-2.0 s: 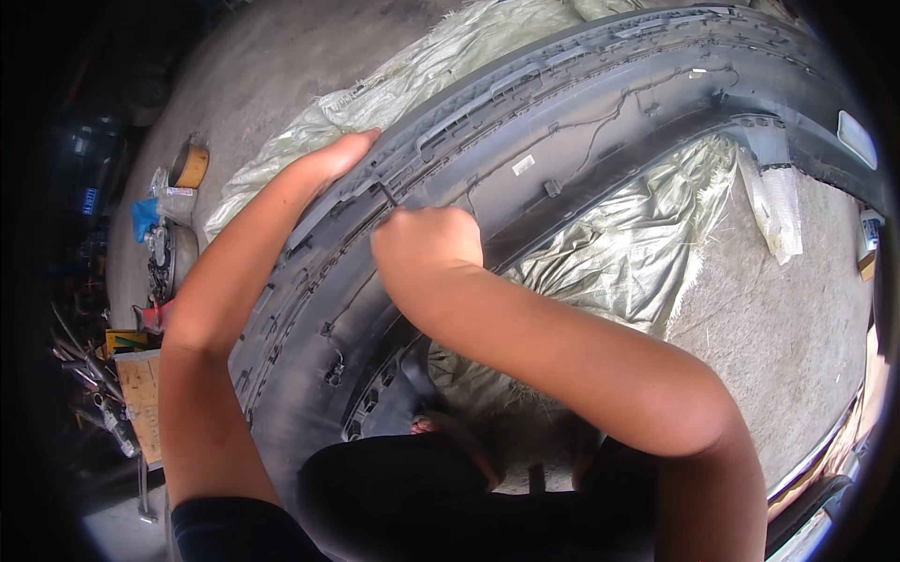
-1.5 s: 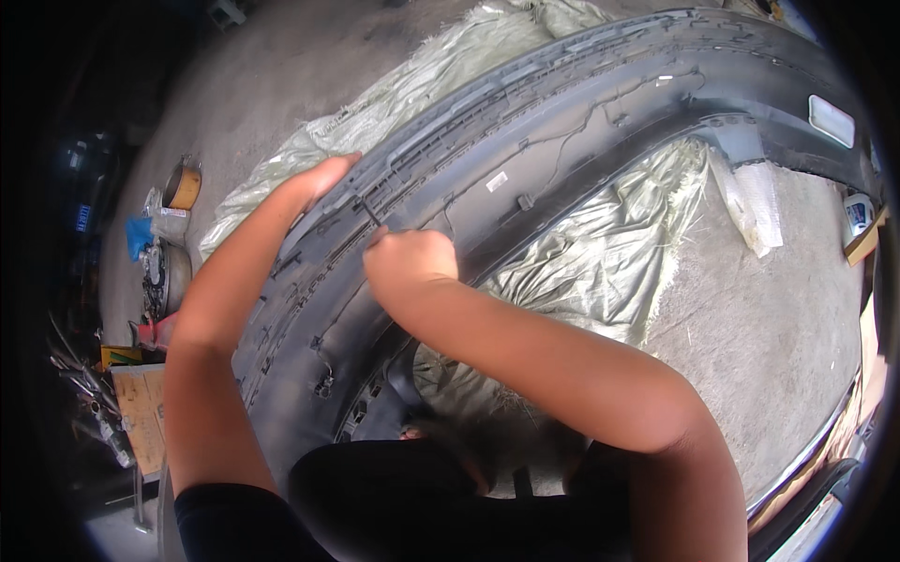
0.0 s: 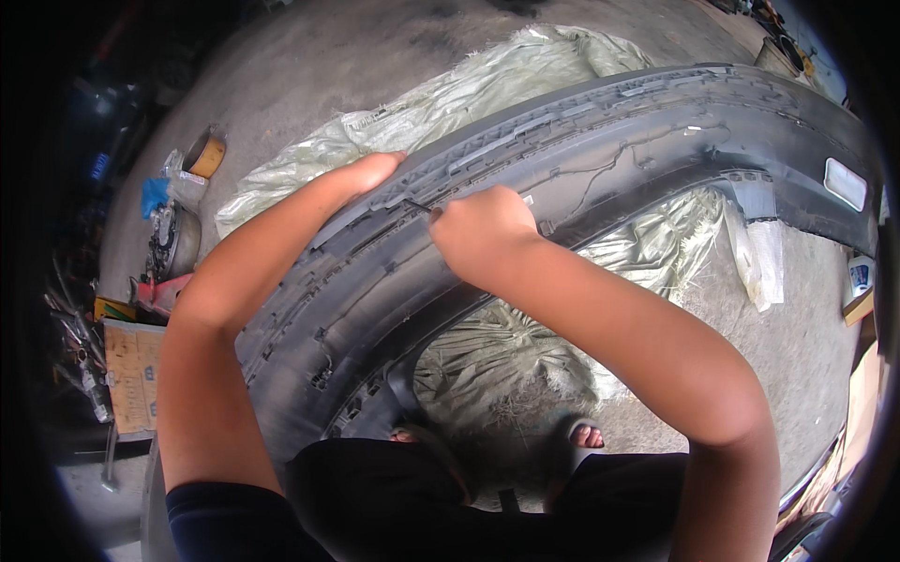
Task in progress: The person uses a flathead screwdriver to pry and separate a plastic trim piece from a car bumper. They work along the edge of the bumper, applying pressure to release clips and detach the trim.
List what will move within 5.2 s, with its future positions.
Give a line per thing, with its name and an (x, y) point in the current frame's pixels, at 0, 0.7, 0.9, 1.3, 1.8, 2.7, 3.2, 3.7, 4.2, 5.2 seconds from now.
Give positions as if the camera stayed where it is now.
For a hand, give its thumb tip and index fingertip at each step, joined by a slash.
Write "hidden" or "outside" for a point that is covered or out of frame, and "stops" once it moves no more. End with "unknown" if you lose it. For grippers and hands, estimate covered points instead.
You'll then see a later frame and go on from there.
flathead screwdriver with green and yellow handle: (435, 212) (428, 216) (426, 217) (445, 239) (428, 205) (439, 229) (439, 229) (453, 231) (472, 244) (457, 242)
black plastic car bumper: (513, 176) (511, 194) (509, 197) (509, 201) (503, 190) (500, 204) (499, 205) (504, 203) stops
left hand: (403, 153)/(407, 176) (404, 150)/(399, 172) (399, 152)/(403, 176) (394, 152)/(400, 173) (386, 153)/(380, 171) (389, 158)/(388, 170) (383, 161)/(383, 171) (399, 163)/(397, 170) (409, 167)/(410, 169) (406, 168)/(412, 164)
right hand: (467, 248)/(461, 233) (432, 262)/(429, 259) (443, 271)/(437, 269) (463, 278)/(453, 244) (458, 247)/(453, 258) (471, 264)/(448, 241) (472, 260)/(446, 234) (477, 248)/(445, 219) (501, 270)/(483, 252) (475, 283)/(455, 247)

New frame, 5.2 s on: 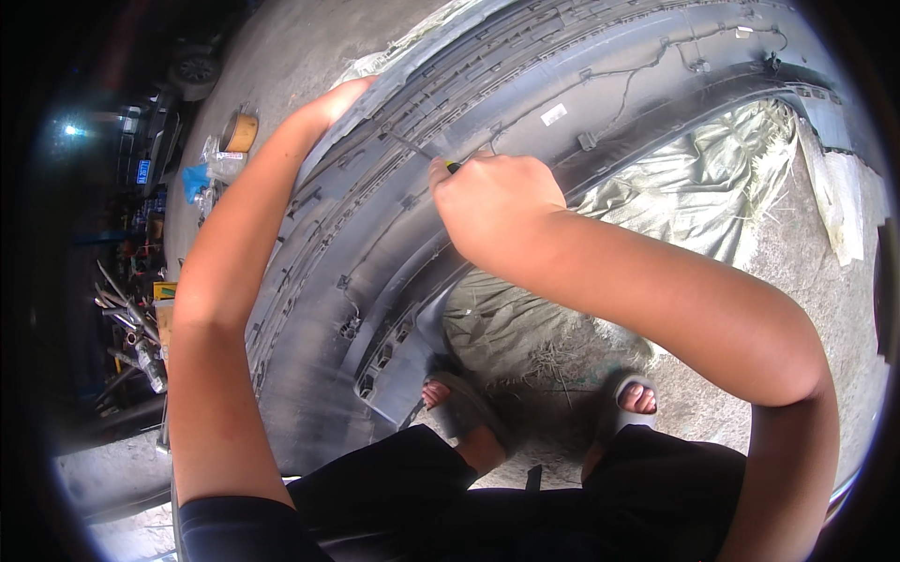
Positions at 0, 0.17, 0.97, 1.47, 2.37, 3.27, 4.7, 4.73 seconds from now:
flathead screwdriver with green and yellow handle: (444, 163) (430, 159) (420, 156) (444, 159) (427, 171) (412, 177) (661, 279) (662, 279)
black plastic car bumper: (526, 112) (527, 113) (528, 111) (528, 107) (532, 105) (534, 111) (499, 132) (499, 132)
left hand: (395, 95)/(408, 91) (393, 90)/(407, 90) (386, 78)/(398, 95) (390, 80)/(406, 100) (390, 82)/(400, 108) (384, 87)/(390, 115) (521, 339)/(516, 327) (528, 338)/(522, 327)
right hand: (471, 209)/(447, 169) (467, 215)/(451, 185) (456, 218)/(448, 196) (462, 175)/(455, 148) (446, 215)/(441, 183) (412, 224)/(416, 206) (675, 304)/(681, 289) (679, 301)/(686, 287)

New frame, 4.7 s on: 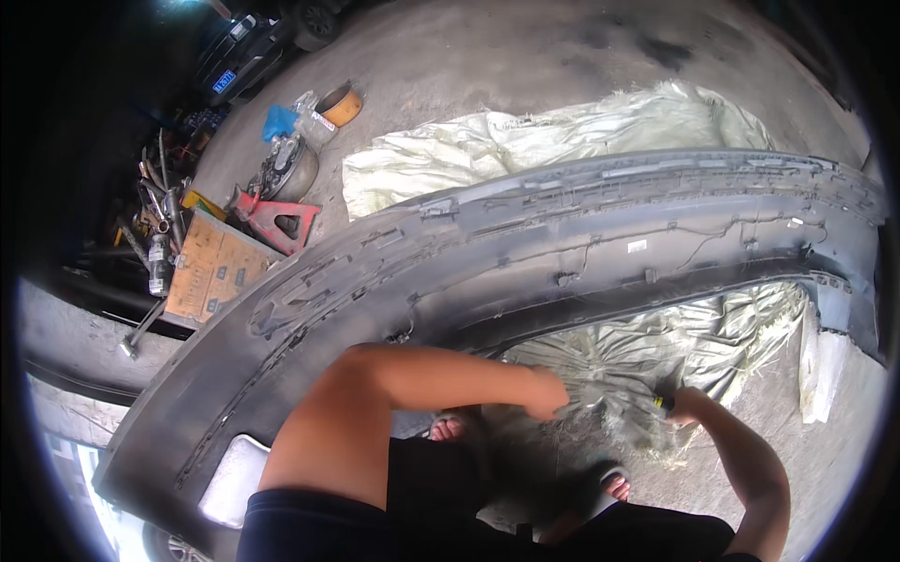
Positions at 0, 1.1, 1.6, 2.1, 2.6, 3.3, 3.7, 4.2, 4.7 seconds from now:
flathead screwdriver with green and yellow handle: (657, 400) (718, 400) (788, 331) (698, 64) (566, 77) (639, 110) (594, 141) (562, 143) (511, 103)
black plastic car bumper: (591, 239) (591, 239) (631, 258) (686, 331) (666, 352) (665, 381) (663, 400) (647, 406) (620, 418)
left hand: (542, 412)/(538, 401) (563, 206)/(588, 250) (539, 254)/(541, 265) (645, 385)/(628, 374) (676, 393)/(658, 379) (711, 448)/(696, 431) (720, 458)/(713, 439) (730, 415)/(730, 409) (729, 357)/(728, 354)
right hand: (665, 422)/(672, 413) (734, 419)/(740, 413) (834, 336)/(809, 348) (719, 36)/(718, 34) (578, 36)/(592, 39) (629, 35)/(641, 43) (598, 58)/(607, 70) (546, 60)/(559, 71) (487, 35)/(507, 44)

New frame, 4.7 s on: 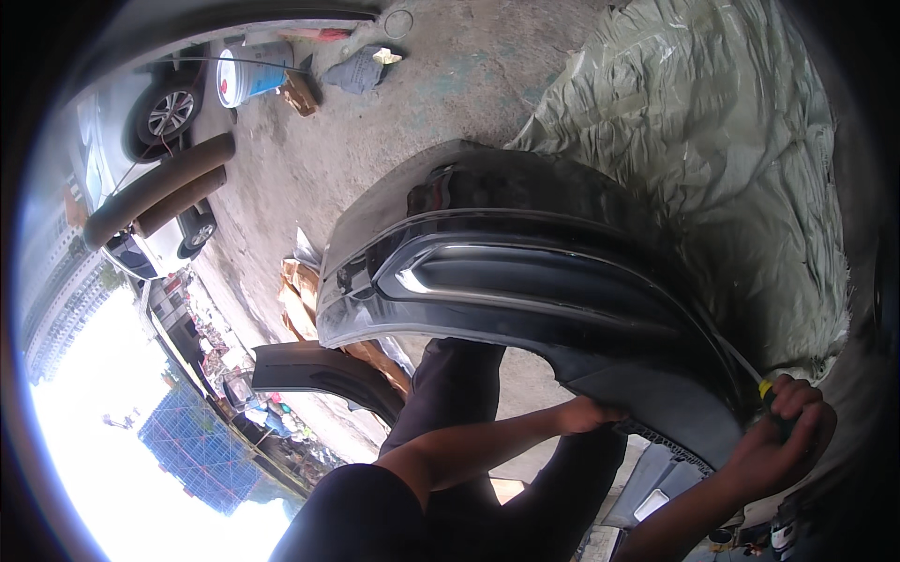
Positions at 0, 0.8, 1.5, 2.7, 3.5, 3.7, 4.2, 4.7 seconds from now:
flathead screwdriver with green and yellow handle: (764, 386) (750, 402) (740, 303) (759, 380) (659, 357) (664, 348) (732, 399) (686, 554)
black plastic car bumper: (591, 302) (632, 338) (632, 342) (630, 338) (626, 325) (642, 327) (719, 340) (719, 299)
left hand: (625, 415)/(630, 405) (599, 412)/(608, 401) (594, 411)/(603, 397) (598, 413)/(607, 402) (618, 414)/(627, 399) (614, 424)/(621, 408) (692, 244)/(674, 228) (710, 132)/(694, 118)
right hand: (810, 409)/(796, 413) (795, 414)/(790, 415) (772, 251)/(767, 261) (807, 367)/(799, 373) (660, 360)/(666, 323) (668, 344)/(673, 317) (733, 389)/(756, 382) (684, 529)/(705, 534)

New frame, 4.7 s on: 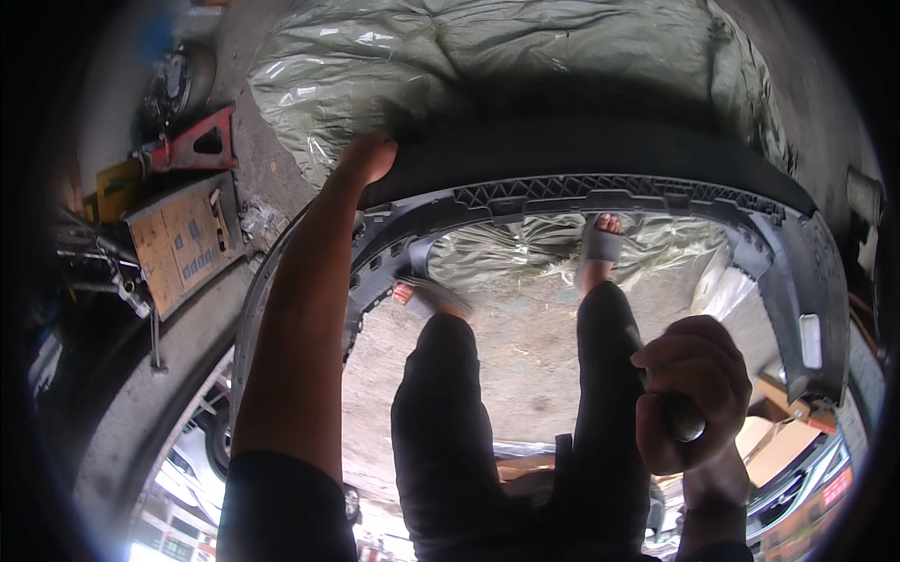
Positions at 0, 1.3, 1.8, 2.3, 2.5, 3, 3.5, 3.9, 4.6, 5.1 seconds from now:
black plastic car bumper: (555, 169) (532, 131) (536, 148) (536, 148) (536, 148) (532, 152) (535, 152) (539, 146) (551, 148) (551, 146)
left hand: (391, 142)/(387, 146) (373, 110)/(375, 111) (401, 118)/(408, 110) (429, 103)/(434, 101) (429, 103)/(436, 102) (429, 111)/(435, 105) (432, 109)/(434, 105) (430, 103)/(435, 96) (433, 101)/(440, 104) (436, 106)/(440, 108)
right hand: (641, 394)/(660, 377) (513, 252)/(520, 244) (510, 235)/(515, 235) (509, 235)/(513, 234) (510, 235)/(516, 236) (511, 239)/(517, 240) (512, 245)/(513, 239) (505, 248)/(508, 244) (496, 250)/(503, 244) (496, 250)/(505, 245)

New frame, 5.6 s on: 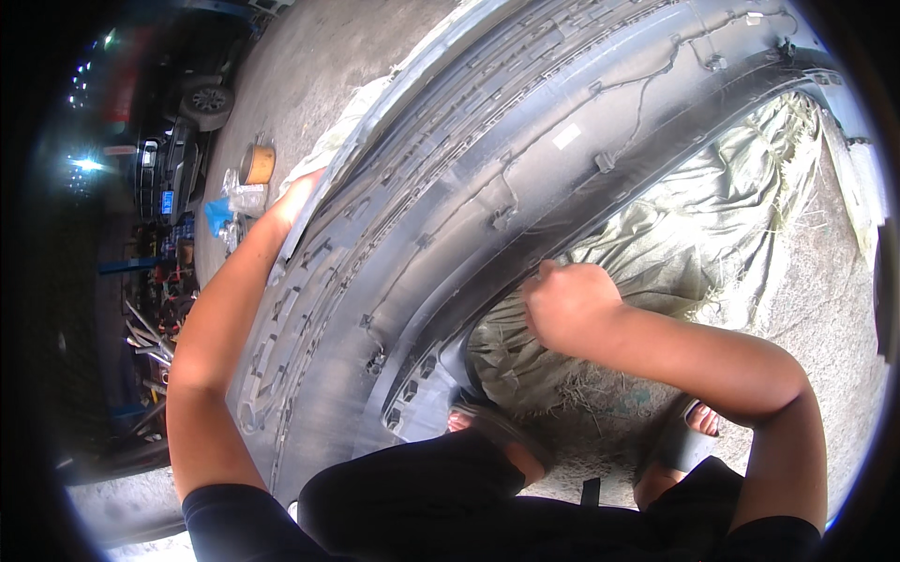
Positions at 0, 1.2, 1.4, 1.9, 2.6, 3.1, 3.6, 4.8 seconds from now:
flathead screwdriver with green and yellow handle: hidden hidden hidden hidden (514, 310) (404, 278) (376, 287) (368, 297)
right hand: (537, 311)/(549, 301) (562, 308)/(574, 305) (562, 302)/(579, 297) (570, 299)/(573, 299) (543, 322)/(533, 308) (424, 332)/(416, 288) (383, 336)/(377, 299) (373, 340)/(382, 326)

